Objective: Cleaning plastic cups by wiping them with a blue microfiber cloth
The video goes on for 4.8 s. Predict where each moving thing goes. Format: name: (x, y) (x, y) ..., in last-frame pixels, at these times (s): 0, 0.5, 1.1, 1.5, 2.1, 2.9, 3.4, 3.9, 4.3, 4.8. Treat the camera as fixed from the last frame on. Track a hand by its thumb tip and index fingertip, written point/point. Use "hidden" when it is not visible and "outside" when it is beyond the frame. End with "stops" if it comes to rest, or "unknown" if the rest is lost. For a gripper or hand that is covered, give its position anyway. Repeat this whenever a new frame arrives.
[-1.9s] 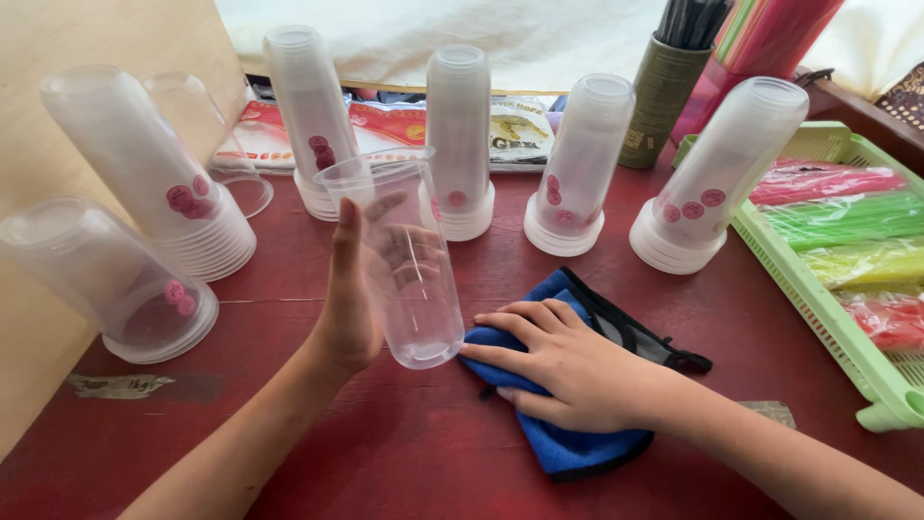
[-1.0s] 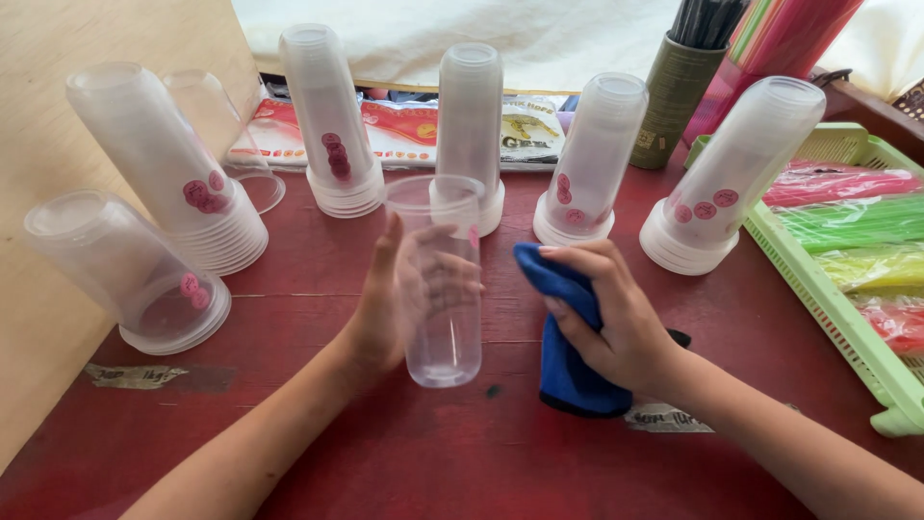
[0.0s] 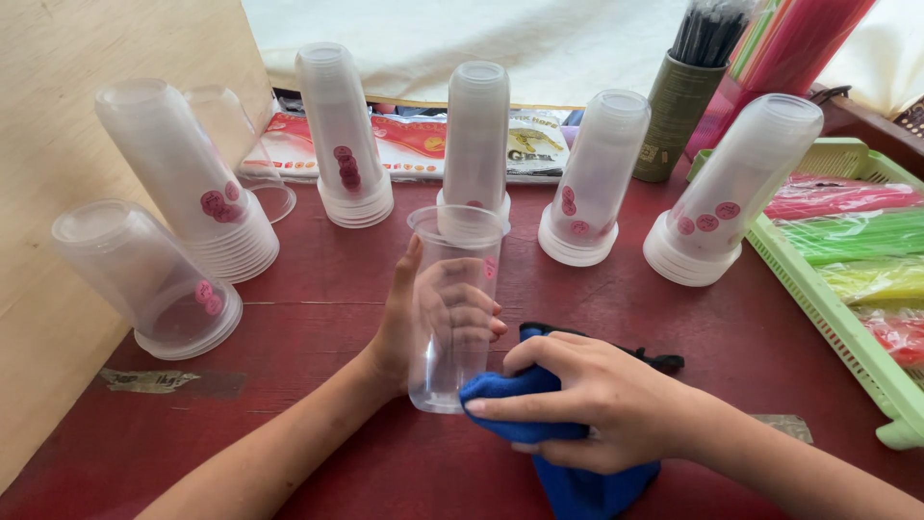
clear plastic cup with pink sticker: (452, 309) (477, 342) (467, 323) (479, 338) (479, 328) (484, 339) (471, 329) (473, 327) (485, 346) (482, 342)
blue microfiber cloth: (577, 426) (581, 343) (567, 421) (578, 351) (564, 396) (572, 339) (562, 406) (558, 449) (571, 342) (560, 380)
left hand: (413, 240)/(481, 267) (457, 258)/(512, 299) (438, 249)/(495, 286) (458, 258)/(508, 295) (457, 264)/(496, 281) (474, 275)/(510, 294) (452, 261)/(500, 289) (458, 263)/(503, 305) (471, 276)/(517, 289) (475, 278)/(482, 286)
right hand: (519, 445)/(474, 413) (555, 311)/(541, 261) (522, 430)/(477, 396) (547, 327)/(517, 293) (520, 383)/(490, 354) (561, 307)/(546, 270) (521, 398)/(488, 366) (508, 465)/(467, 436) (560, 314)/(540, 280) (522, 372)/(500, 335)

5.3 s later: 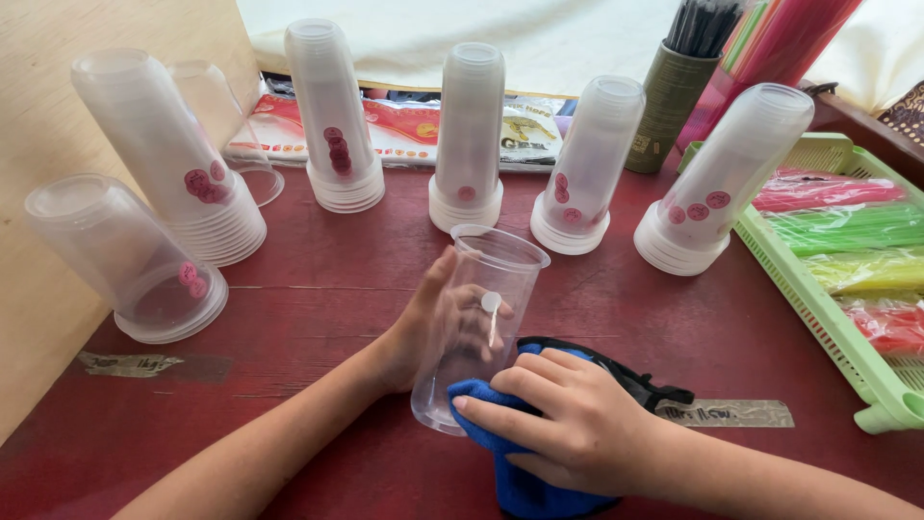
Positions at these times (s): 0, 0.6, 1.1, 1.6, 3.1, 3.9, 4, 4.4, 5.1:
clear plastic cup with pink sticker: (475, 329) (474, 333) (474, 330) (473, 328) (478, 328) (478, 324) (478, 322) (478, 324) (471, 308)
blue microfiber cloth: (552, 430) (573, 326) (548, 380) (550, 421) (553, 407) (566, 418) (565, 381) (560, 339) (562, 440)
left hand: (446, 252)/(494, 260) (467, 261)/(492, 277) (463, 260)/(491, 278) (446, 243)/(488, 279) (468, 258)/(494, 283) (470, 263)/(513, 288) (471, 264)/(509, 287) (459, 253)/(502, 282) (450, 245)/(481, 265)
right hand: (492, 445)/(461, 404) (563, 295)/(541, 264) (512, 359)/(488, 326) (507, 413)/(467, 377) (506, 397)/(472, 363) (514, 399)/(475, 373) (523, 358)/(498, 323) (544, 318)/(522, 267) (497, 451)/(452, 417)

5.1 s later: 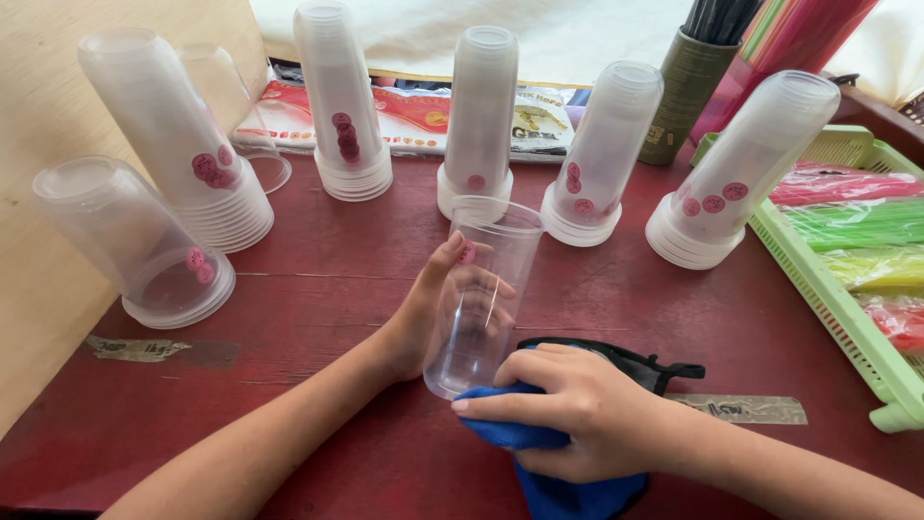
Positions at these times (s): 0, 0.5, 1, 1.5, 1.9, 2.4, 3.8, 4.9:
clear plastic cup with pink sticker: (479, 299) (487, 312) (492, 320) (494, 324) (487, 312) (493, 317) (477, 264) (495, 272)
blue microfiber cloth: (570, 433) (574, 377) (585, 328) (577, 359) (575, 437) (577, 420) (569, 365) (595, 322)
left hand: (459, 235)/(489, 256) (471, 245)/(506, 264) (492, 260)/(511, 269) (497, 272)/(511, 279) (488, 257)/(504, 265) (474, 249)/(529, 266) (492, 268)/(465, 191) (532, 314)/(478, 236)
right hand: (504, 443)/(460, 408) (532, 346)/(506, 298) (573, 285)/(573, 246) (537, 332)/(517, 282) (510, 426)/(469, 386) (521, 402)/(480, 370) (556, 326)/(546, 272) (603, 279)/(627, 261)

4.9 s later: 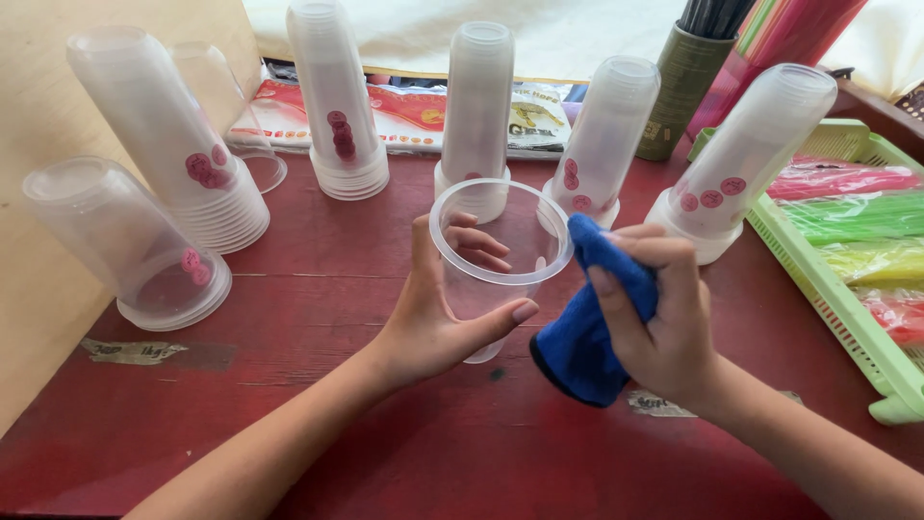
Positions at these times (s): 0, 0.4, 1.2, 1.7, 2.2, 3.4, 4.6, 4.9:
clear plastic cup with pink sticker: (491, 269) (485, 264) (467, 243) (457, 242) (462, 262) (494, 281) (464, 259) (478, 274)
blue microfiber cloth: (592, 318) (589, 330) (579, 341) (568, 352) (564, 330) (611, 274) (586, 303) (608, 279)
left hand: (529, 310)/(473, 233) (525, 307)/(467, 225) (511, 280)/(445, 179) (509, 273)/(450, 174) (519, 298)/(502, 208) (538, 335)/(520, 228) (524, 298)/(510, 217) (536, 320)/(523, 235)
right hand: (600, 274)/(623, 256) (607, 295)/(640, 257) (568, 291)/(561, 247) (552, 304)/(548, 261) (562, 317)/(542, 283) (596, 245)/(581, 206) (591, 282)/(579, 242) (589, 260)/(569, 229)

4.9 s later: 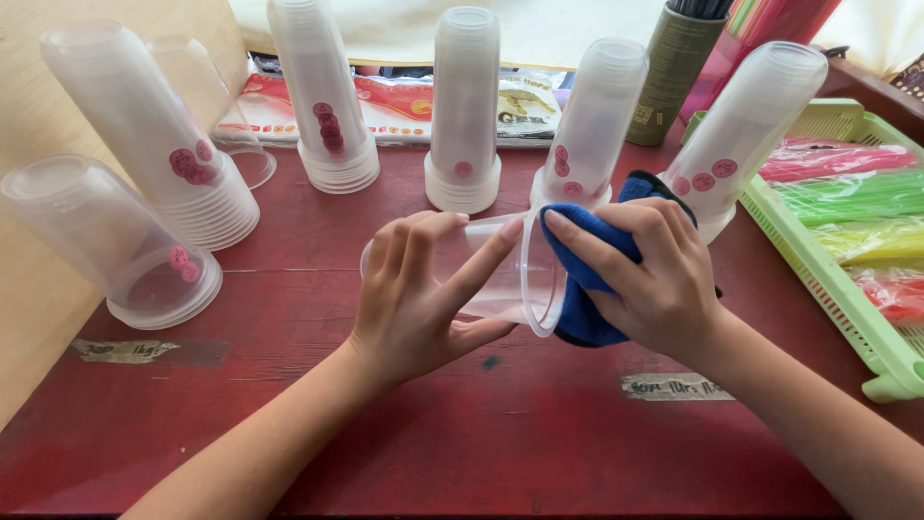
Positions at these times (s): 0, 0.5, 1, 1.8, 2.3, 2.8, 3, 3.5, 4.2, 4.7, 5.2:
clear plastic cup with pink sticker: (468, 267) (448, 251) (444, 243) (454, 276) (454, 283) (471, 302) (445, 272) (418, 236) (436, 207) (410, 65) (363, 68)
blue microfiber cloth: (599, 269) (593, 297) (602, 329) (576, 313) (557, 376) (560, 321) (557, 374) (575, 364) (552, 351) stops
left hand: (528, 312)/(511, 226) (511, 299)/(492, 206) (507, 280)/(481, 198) (402, 200)/(474, 210) (402, 208)/(483, 228) (427, 220)/(500, 235) (389, 205)/(463, 216) (343, 192)/(414, 186) (438, 268)/(381, 179) (386, 193)/(332, 132) (387, 219)/(358, 167)
right hand: (580, 250)/(559, 219) (565, 270)/(533, 244) (558, 298)/(522, 262) (560, 260)/(547, 220) (520, 359)/(486, 335) (548, 287)/(529, 250) (517, 361)/(474, 346) (491, 382)/(481, 317) (572, 206)/(506, 205) (429, 18)/outside unknown

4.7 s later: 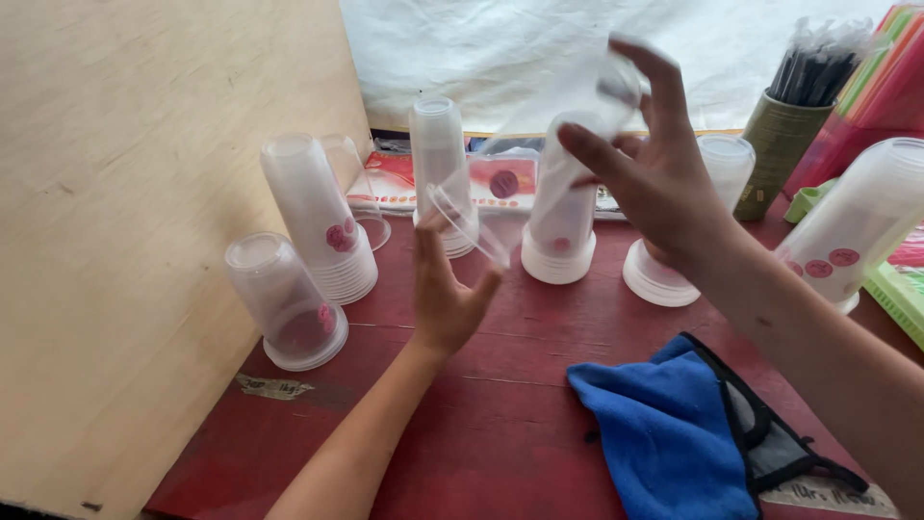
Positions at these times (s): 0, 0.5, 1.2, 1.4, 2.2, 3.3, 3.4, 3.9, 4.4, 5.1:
clear plastic cup with pink sticker: (531, 162) (486, 160) (439, 158) (444, 162) (444, 164) (454, 173) stops
left hand: (498, 264)/(458, 213) (484, 280)/(462, 233) (476, 280)/(456, 241) (477, 281)/(458, 241) (476, 282)/(466, 250) (610, 324)/(611, 279) (631, 329)/(628, 267) (684, 303)/(640, 231) (692, 302)/(631, 226) (704, 294)/(640, 231)

